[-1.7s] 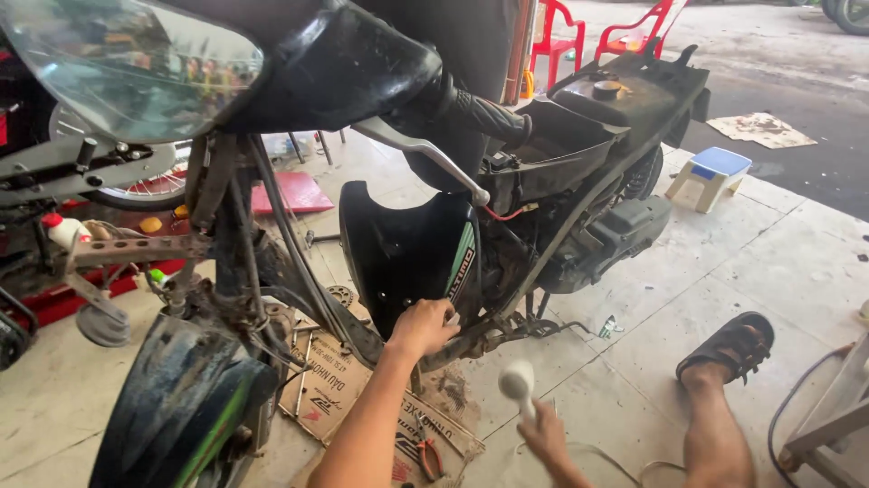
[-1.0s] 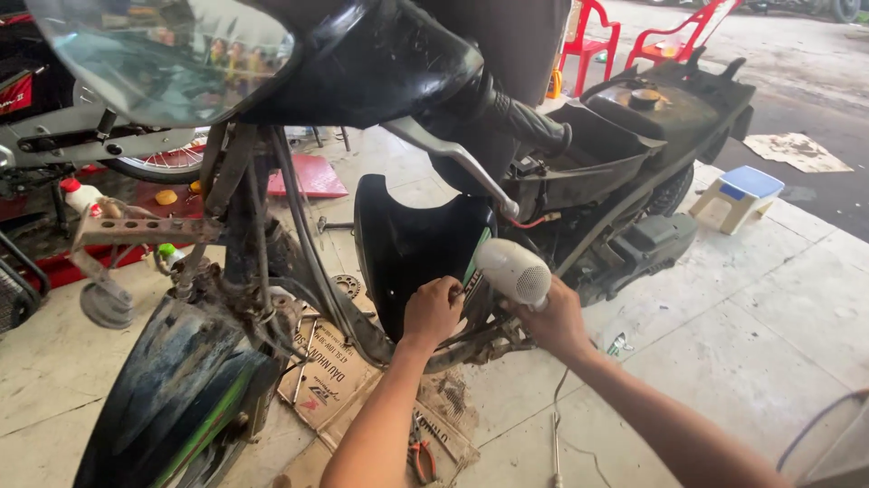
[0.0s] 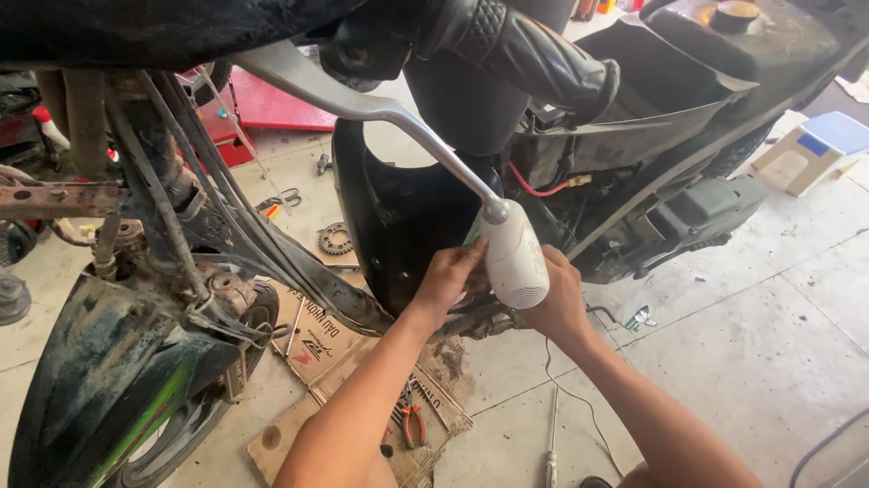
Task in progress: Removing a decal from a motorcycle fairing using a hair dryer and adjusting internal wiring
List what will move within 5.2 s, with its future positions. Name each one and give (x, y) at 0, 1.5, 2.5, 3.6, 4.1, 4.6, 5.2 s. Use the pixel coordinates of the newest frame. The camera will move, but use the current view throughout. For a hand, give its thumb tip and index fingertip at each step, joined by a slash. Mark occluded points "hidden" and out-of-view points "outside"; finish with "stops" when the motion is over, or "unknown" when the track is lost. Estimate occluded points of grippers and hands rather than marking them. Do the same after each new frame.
left hand: (486, 241)/(491, 263) (475, 250)/(487, 254) (474, 247)/(488, 251) (480, 246)/(494, 256) (474, 251)/(486, 265) stops

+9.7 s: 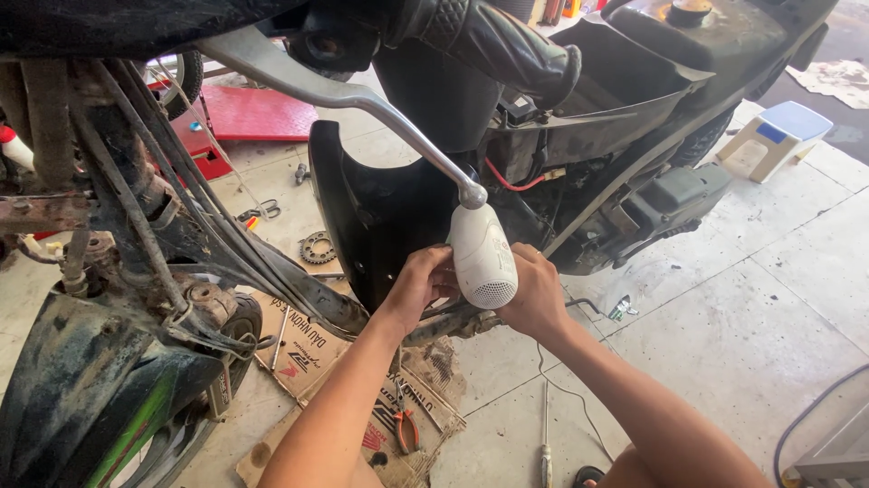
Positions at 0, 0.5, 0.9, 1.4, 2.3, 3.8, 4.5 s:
white hair dryer: (483, 258) (483, 257) (486, 257) (483, 259) (499, 256) (480, 263) (480, 442)
black fairing panel with green decal: (387, 221) (385, 221) (387, 221) (388, 222) (398, 242) (376, 230) (377, 237)
left hand: (448, 249)/(467, 256) (448, 250)/(466, 261) (449, 247)/(469, 254) (447, 250)/(463, 263) (425, 212)/(422, 193) (381, 146)/(346, 111) (408, 172)/(395, 175)
right hand: (482, 284)/(498, 280) (483, 287)/(499, 284) (481, 283)/(497, 279) (483, 289)/(496, 284) (504, 290)/(518, 285) (464, 286)/(472, 270) (499, 454)/(505, 455)

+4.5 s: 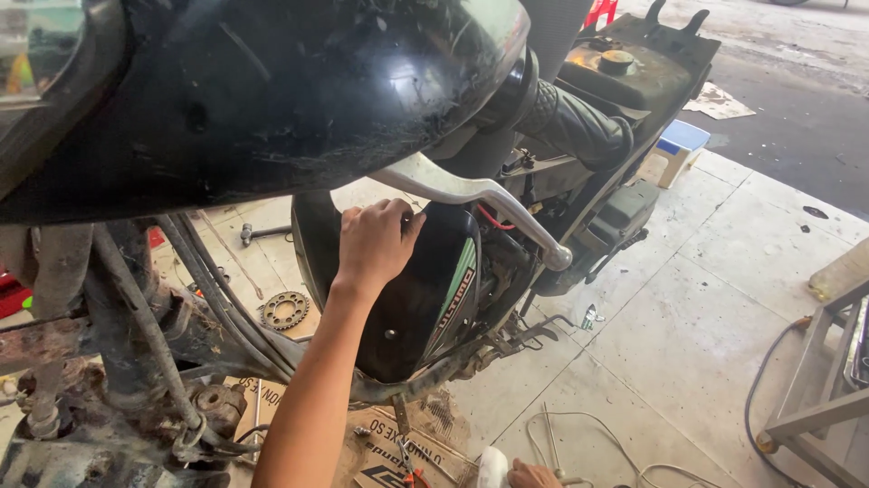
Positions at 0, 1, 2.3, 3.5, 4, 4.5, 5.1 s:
right hand: (515, 478)/(520, 478) (476, 252)/(458, 229) (475, 245)/(475, 237) (469, 247)/(479, 238) (478, 254)/(470, 232) (493, 246)/(468, 232) (472, 246)/(475, 233)

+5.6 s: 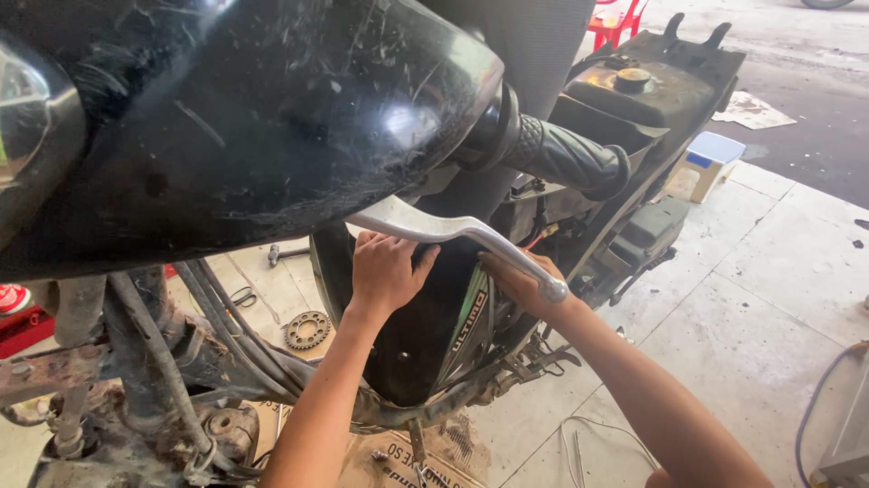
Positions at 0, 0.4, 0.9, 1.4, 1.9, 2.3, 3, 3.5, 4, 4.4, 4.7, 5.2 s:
black fairing panel with green decal: (406, 312) (405, 312) (408, 312) (424, 313) (446, 312) (446, 301) (456, 280) (460, 280) stops
left hand: (436, 245)/(420, 249) (438, 247)/(420, 248) (436, 246)/(418, 251) (444, 247)/(423, 253) (472, 272)/(471, 252) (503, 275)/(507, 261) (493, 252)/(493, 254) (493, 255)/(498, 254) stops
right hand: (491, 274)/(481, 256) (485, 275)/(477, 264) (481, 271)/(479, 260) (492, 269)/(489, 256) (488, 287)/(491, 255) (490, 286)/(492, 258) (498, 275)/(497, 248) (504, 272)/(503, 241) stops

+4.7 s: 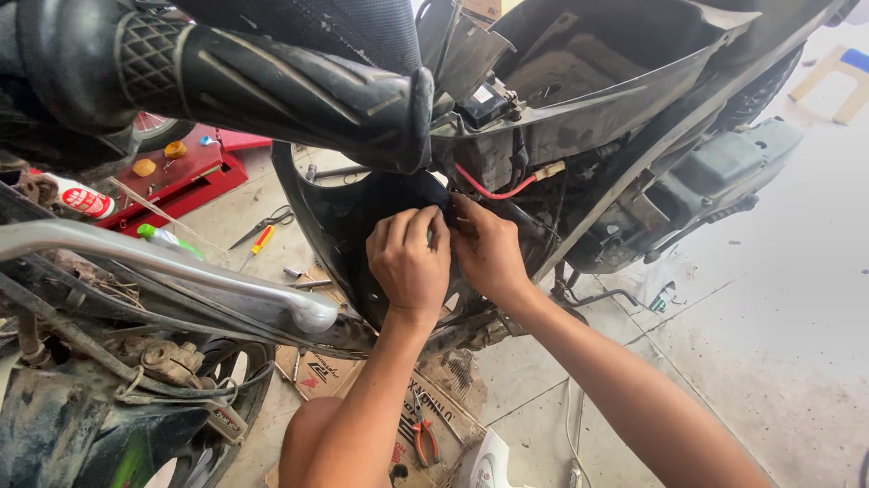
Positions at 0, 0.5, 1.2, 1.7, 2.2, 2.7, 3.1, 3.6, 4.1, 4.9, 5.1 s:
left hand: (436, 213)/(436, 207) (436, 213)/(436, 211) (433, 217)/(434, 220) (431, 221)/(442, 205) (427, 216)/(433, 222) (428, 221)/(417, 235) (424, 225)/(421, 196) (421, 211)/(430, 212) (425, 215)/(419, 227) (429, 210)/(421, 215) (424, 218)/(418, 222)

